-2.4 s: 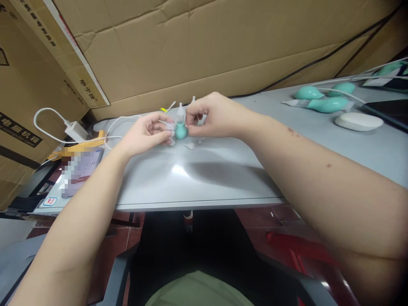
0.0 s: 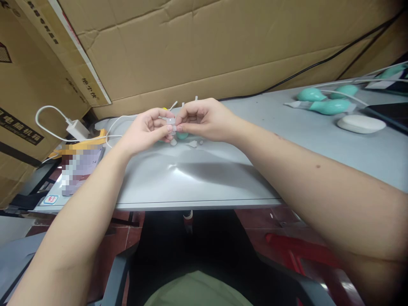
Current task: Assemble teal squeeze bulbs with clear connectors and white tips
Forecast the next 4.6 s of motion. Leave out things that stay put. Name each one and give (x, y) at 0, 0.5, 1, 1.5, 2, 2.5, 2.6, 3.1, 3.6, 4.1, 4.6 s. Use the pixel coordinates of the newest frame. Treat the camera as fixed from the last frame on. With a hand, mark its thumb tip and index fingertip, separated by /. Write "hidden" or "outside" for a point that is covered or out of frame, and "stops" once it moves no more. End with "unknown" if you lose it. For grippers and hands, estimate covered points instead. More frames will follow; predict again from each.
clear plastic connector: (171, 124) (171, 124) (172, 127) (173, 128) (174, 129) (172, 124) (172, 123) (171, 123) (172, 126) (190, 94) (186, 101)
left hand: (182, 127)/(173, 119) (184, 128)/(174, 120) (182, 129)/(176, 122) (182, 129)/(177, 124) (179, 126)/(176, 112) (184, 129)/(175, 127) (180, 128)/(174, 125) (179, 128)/(176, 125) (180, 131)/(180, 127) (178, 130)/(179, 122) (162, 134)/(158, 125)
right hand: (168, 134)/(177, 129) (167, 136)/(176, 129) (168, 137)/(178, 131) (169, 139)/(179, 127) (170, 138)/(173, 126) (166, 134)/(178, 125) (165, 135)/(179, 125) (165, 134)/(180, 123) (168, 132)/(183, 120) (182, 106)/(189, 87) (176, 112)/(182, 96)

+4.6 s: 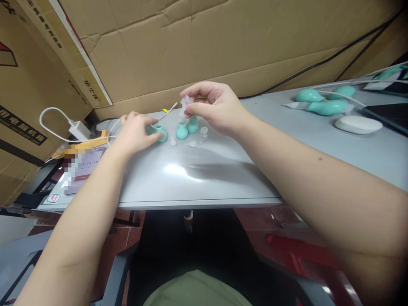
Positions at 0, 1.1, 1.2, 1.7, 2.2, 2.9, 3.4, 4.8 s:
teal squeeze bulb: (161, 134) (167, 131) (167, 131) (163, 127) (165, 128) (166, 128) (167, 131) (143, 117)
clear plastic connector: (186, 103) (182, 112) (181, 116) (177, 119) (178, 124) (178, 123) (178, 127) (155, 108)
left hand: (162, 135)/(159, 126) (180, 135)/(174, 129) (179, 137)/(176, 131) (172, 128)/(173, 123) (170, 132)/(172, 127) (171, 130)/(173, 125) (170, 134)/(172, 130) (154, 118)/(153, 112)
right hand: (177, 113)/(182, 98) (173, 115)/(181, 104) (172, 120)/(179, 108) (171, 129)/(180, 117) (175, 132)/(184, 127) (168, 135)/(182, 124) (171, 138)/(182, 128) (173, 134)/(166, 124)

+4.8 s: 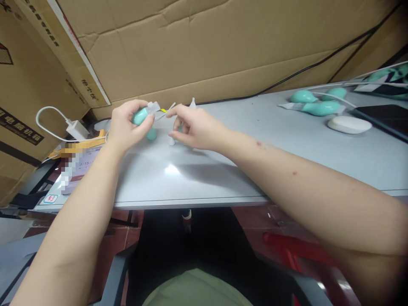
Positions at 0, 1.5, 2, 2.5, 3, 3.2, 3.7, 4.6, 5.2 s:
teal squeeze bulb: (141, 116) (158, 132) (158, 132) (157, 131) (157, 132) stops
clear plastic connector: (153, 108) (169, 126) (169, 126) (168, 125) (169, 127) stops
white cone tip: (171, 141) (181, 122) (179, 122) (178, 123) (177, 125) (177, 125) (177, 127) stops
left hand: (152, 117)/(152, 112) (172, 132)/(168, 133) (173, 132)/(169, 133) (172, 131)/(168, 131) (172, 133)/(170, 132) (171, 133)/(169, 132) stops
right hand: (171, 134)/(164, 124) (172, 134)/(177, 119) (170, 133)/(176, 120) (173, 134)/(173, 123) (172, 132)/(172, 129) (172, 131)/(173, 129) (172, 132)/(175, 132) (178, 124)/(173, 127) (178, 128)/(183, 136)

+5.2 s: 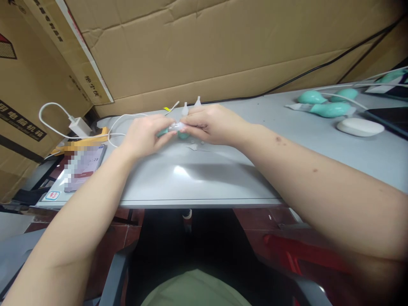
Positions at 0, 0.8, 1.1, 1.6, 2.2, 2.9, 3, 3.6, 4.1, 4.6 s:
teal squeeze bulb: (163, 132) (160, 127) (158, 125) (169, 134) stops
clear plastic connector: (174, 127) (175, 126) (167, 117) (165, 123) (164, 122) (164, 122) (164, 122) hidden hidden hidden
white cone tip: (180, 127) (179, 125) (176, 109) (166, 113) stops
clear plastic connector: (206, 134) (206, 134) (206, 134) (206, 134) (206, 134) (206, 133) (205, 133) (190, 136) (182, 134) (180, 136)
left hand: (175, 132)/(170, 130) (177, 129)/(174, 127) (173, 122)/(171, 119) (165, 128)/(164, 118) (149, 104)/(143, 102) (155, 103)/(150, 99) (157, 105)/(152, 100) (176, 133)/(176, 127) (183, 143)/(183, 130) (178, 143)/(185, 135)
right hand: (182, 127)/(187, 135) (174, 128)/(185, 134) (177, 108)/(191, 119) (189, 120)/(195, 127) (203, 128)/(203, 132) (207, 134)/(204, 135) (209, 134)/(205, 135) (187, 137)/(188, 131) (189, 135)/(187, 133) (206, 142)/(201, 146)

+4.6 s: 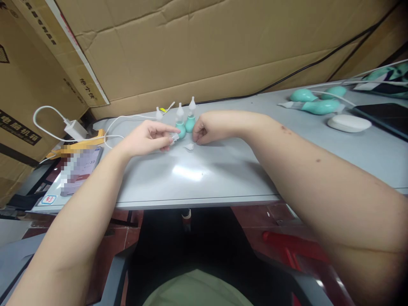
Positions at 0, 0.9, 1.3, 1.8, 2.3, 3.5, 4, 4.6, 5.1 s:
white cone tip: (189, 146) (189, 146) (189, 146) (189, 146) (189, 146) (160, 121) (169, 124) stops
clear plastic connector: (175, 137) (172, 139) (168, 141) (165, 141) hidden (162, 144) stops
tiny clear valve insert: hidden hidden hidden hidden hidden (183, 126) (175, 123) (173, 118) hidden
left hand: (173, 144)/(180, 135) (175, 149)/(173, 137) (171, 150)/(168, 141) (169, 149)/(165, 143) (174, 141)/(174, 137) (164, 128)/(161, 116) (169, 131)/(170, 121) (172, 127)/(166, 118) (175, 129)/(169, 117)
right hand: (201, 142)/(197, 146) (199, 142)/(194, 144) (197, 139)/(188, 142) (195, 142)/(186, 144) (204, 141)/(197, 143) (174, 133)/(184, 120) (164, 128)/(175, 120) (165, 122)/(172, 119) (165, 123)/(173, 119)

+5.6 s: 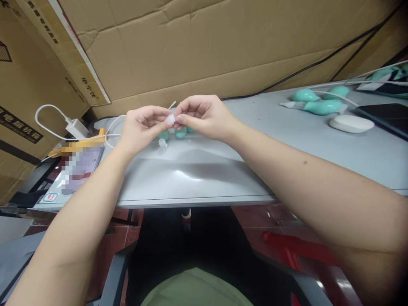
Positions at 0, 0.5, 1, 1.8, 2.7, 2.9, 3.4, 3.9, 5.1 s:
white cone tip: (170, 120) (171, 120) (172, 122) (172, 122) (175, 123) (174, 118) (179, 143) stops
clear plastic connector: (163, 143) (163, 143) (163, 143) (163, 143) (163, 143) (163, 143) hidden hidden (169, 121)
left hand: (176, 126)/(172, 115) (177, 125)/(173, 116) (177, 128)/(175, 121) (177, 128)/(174, 120) (179, 129)/(178, 124) (179, 124)/(175, 117) (177, 143)/(179, 146) (169, 148)/(179, 141) (171, 122)/(177, 109)
right hand: (164, 122)/(176, 119) (164, 123)/(177, 117) (168, 124)/(178, 120) (171, 120)/(175, 115) (173, 122)/(180, 118) (172, 116)/(179, 115) (186, 140)/(192, 141) (193, 140)/(190, 145) (166, 127)/(176, 121)

